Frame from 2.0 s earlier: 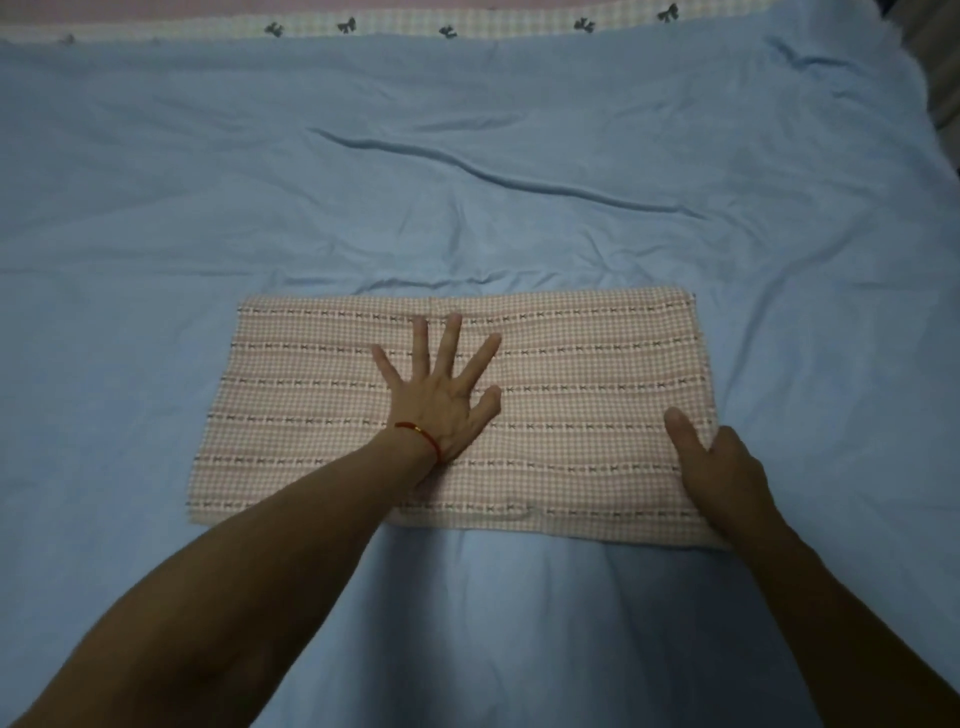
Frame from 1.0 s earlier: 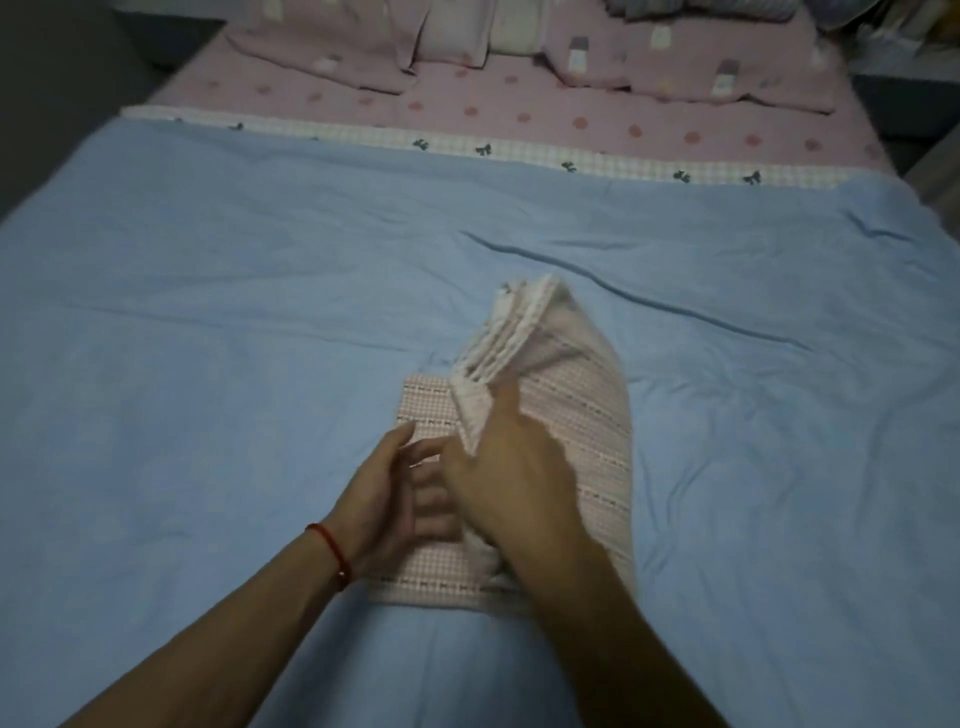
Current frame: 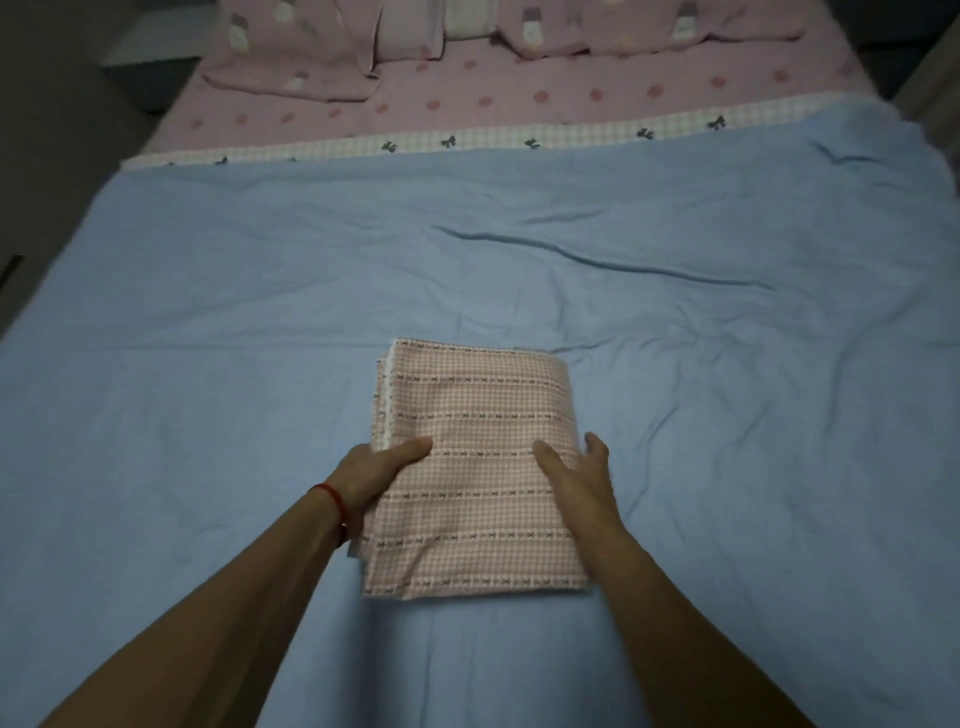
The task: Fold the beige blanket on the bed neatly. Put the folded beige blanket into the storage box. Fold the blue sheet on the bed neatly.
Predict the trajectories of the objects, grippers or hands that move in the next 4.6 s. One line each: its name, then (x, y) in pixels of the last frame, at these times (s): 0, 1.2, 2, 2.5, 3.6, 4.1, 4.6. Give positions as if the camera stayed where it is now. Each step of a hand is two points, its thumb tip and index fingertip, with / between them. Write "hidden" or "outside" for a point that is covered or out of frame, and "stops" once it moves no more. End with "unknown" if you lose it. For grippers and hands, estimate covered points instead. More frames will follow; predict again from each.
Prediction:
beige checked blanket: (477, 468) hidden hidden outside outside hidden hidden

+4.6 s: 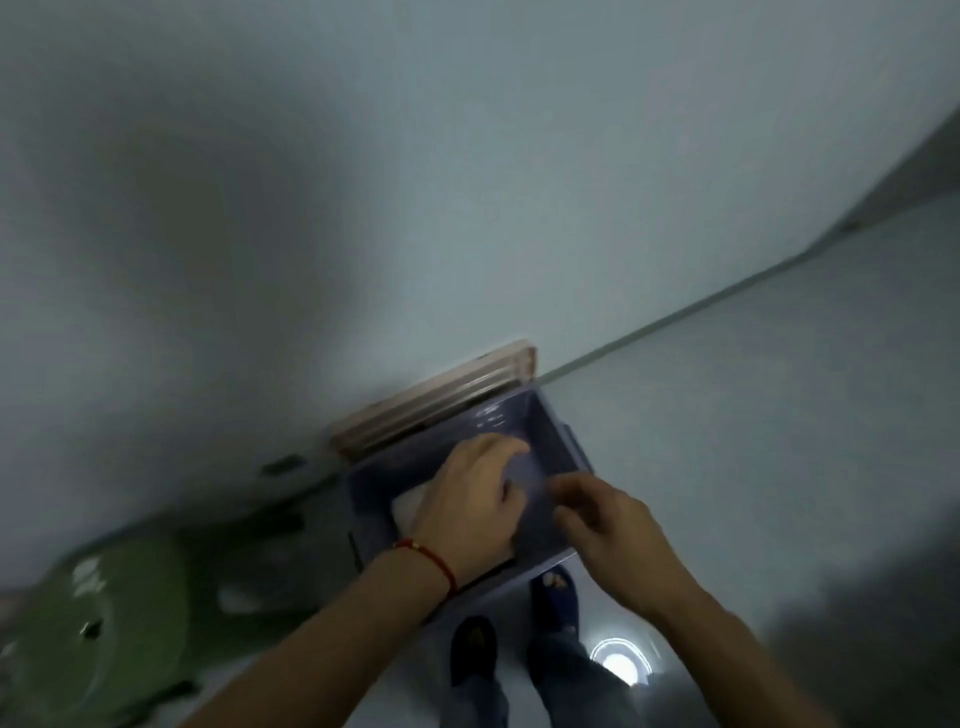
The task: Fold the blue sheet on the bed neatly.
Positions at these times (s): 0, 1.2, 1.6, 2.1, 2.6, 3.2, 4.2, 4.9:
left hand: (511, 482)/(522, 448) outside outside outside outside outside outside unknown
right hand: (563, 514)/(550, 487) outside outside outside outside outside outside outside

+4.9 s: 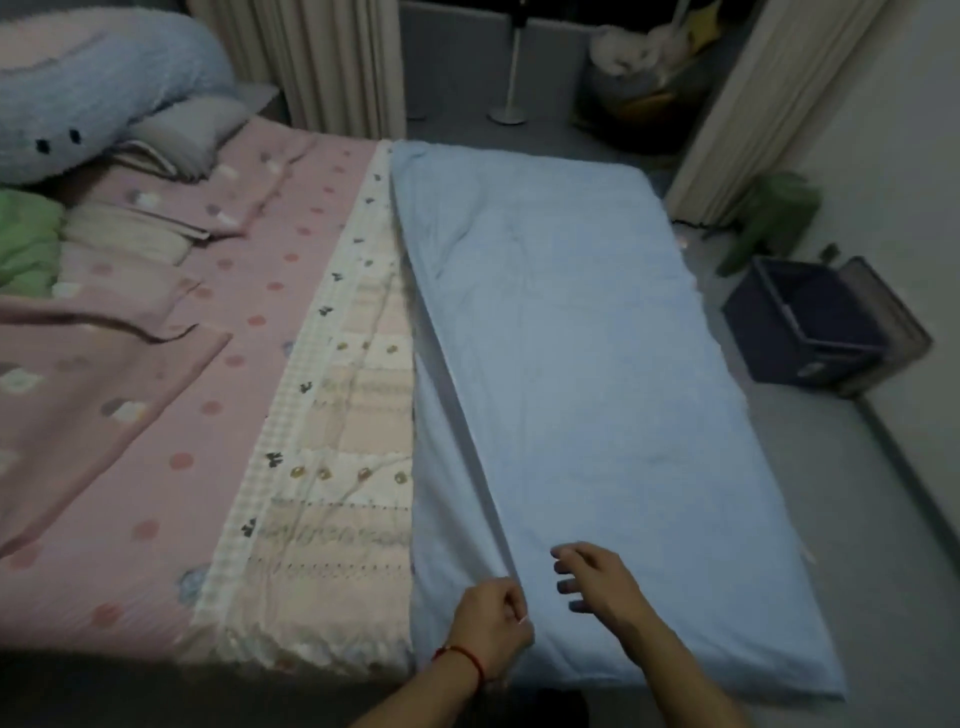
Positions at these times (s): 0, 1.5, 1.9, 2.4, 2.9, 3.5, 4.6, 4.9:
blue sheet: (578, 375) (439, 352) stops
left hand: (523, 626)/(524, 620) (928, 473)/(932, 464) outside (940, 195)/(944, 187) (847, 110)/(843, 103) (715, 55)/(715, 48) (582, 32)/(569, 31) (532, 40)/(517, 40)
right hand: (561, 553)/(551, 561) outside outside outside (853, 138)/(851, 132) (728, 79)/(727, 74) (572, 42)/(574, 43) (508, 60)/(512, 66)

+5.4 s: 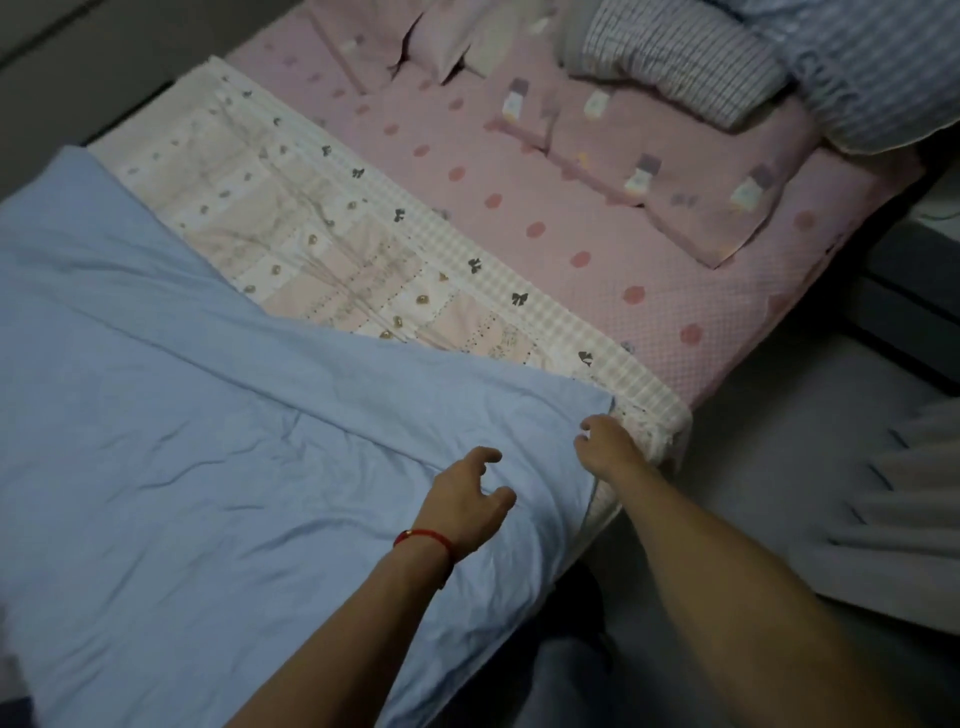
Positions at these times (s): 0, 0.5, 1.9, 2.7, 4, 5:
blue sheet: (240, 450) (259, 450) outside (101, 665) (121, 692) (141, 540)
left hand: (505, 489)/(498, 452) (461, 513)/(455, 488) outside outside outside (62, 615)/(49, 623)
right hand: (580, 435)/(584, 426) (595, 416)/(586, 411) outside outside outside outside

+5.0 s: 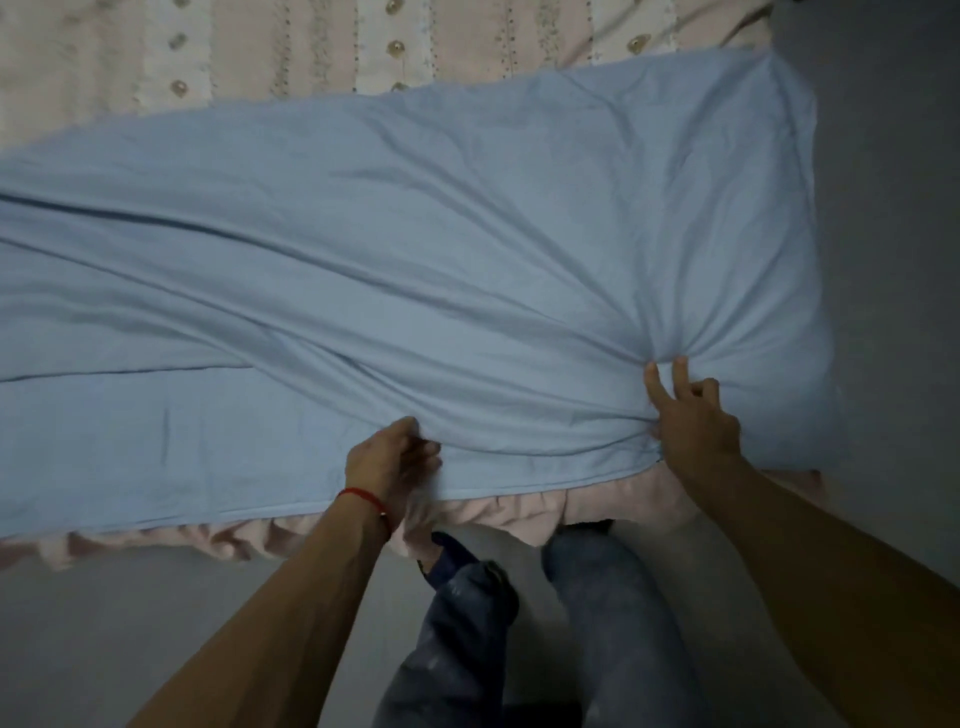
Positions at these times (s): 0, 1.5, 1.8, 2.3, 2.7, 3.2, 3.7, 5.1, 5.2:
blue sheet: (405, 293) (319, 325) (254, 326) (176, 335) (124, 337) (70, 344) (56, 351) outside outside
left hand: (419, 425)/(418, 439) (296, 492)/(275, 515) (193, 429)/(215, 434) (201, 495)/(180, 518) (54, 494)/(48, 479) (12, 445)/outside outside/(10, 392) outside outside
right hand: (661, 413)/(651, 365) (443, 474)/(452, 480) (340, 476)/(345, 477) (233, 500)/(238, 527) (184, 413)/(157, 348) (217, 406)/(185, 346) (243, 423)/(225, 366) outside outside

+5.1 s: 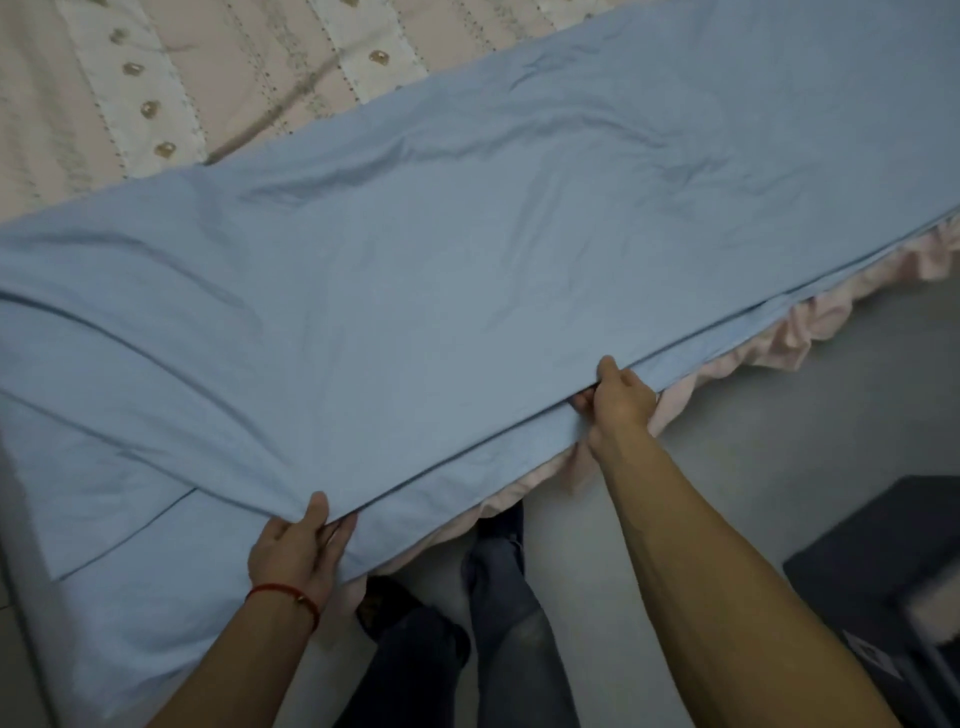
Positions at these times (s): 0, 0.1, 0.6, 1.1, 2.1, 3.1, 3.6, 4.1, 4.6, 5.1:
blue sheet: (495, 278) (492, 284) (499, 293) (446, 308) (346, 350) (365, 311) (360, 311) (370, 313) (320, 362) (293, 348)
left hand: (325, 493)/(328, 496) (324, 498)/(324, 503) (343, 528)/(339, 548) (329, 524)/(337, 520) (41, 672)/(63, 653) (164, 376)/(116, 296) (183, 369)/(121, 267) (198, 375)/(149, 301) (193, 380)/(157, 303) (92, 329)/(92, 280)
right hand: (599, 360)/(596, 377) (608, 370)/(605, 386) (667, 365)/(670, 381) (545, 410)/(562, 402) (388, 513)/(399, 503) (295, 469)/(312, 374) (326, 466)/(337, 398) (339, 444)/(330, 375) (213, 553)/(273, 561) (132, 623)/(149, 636)

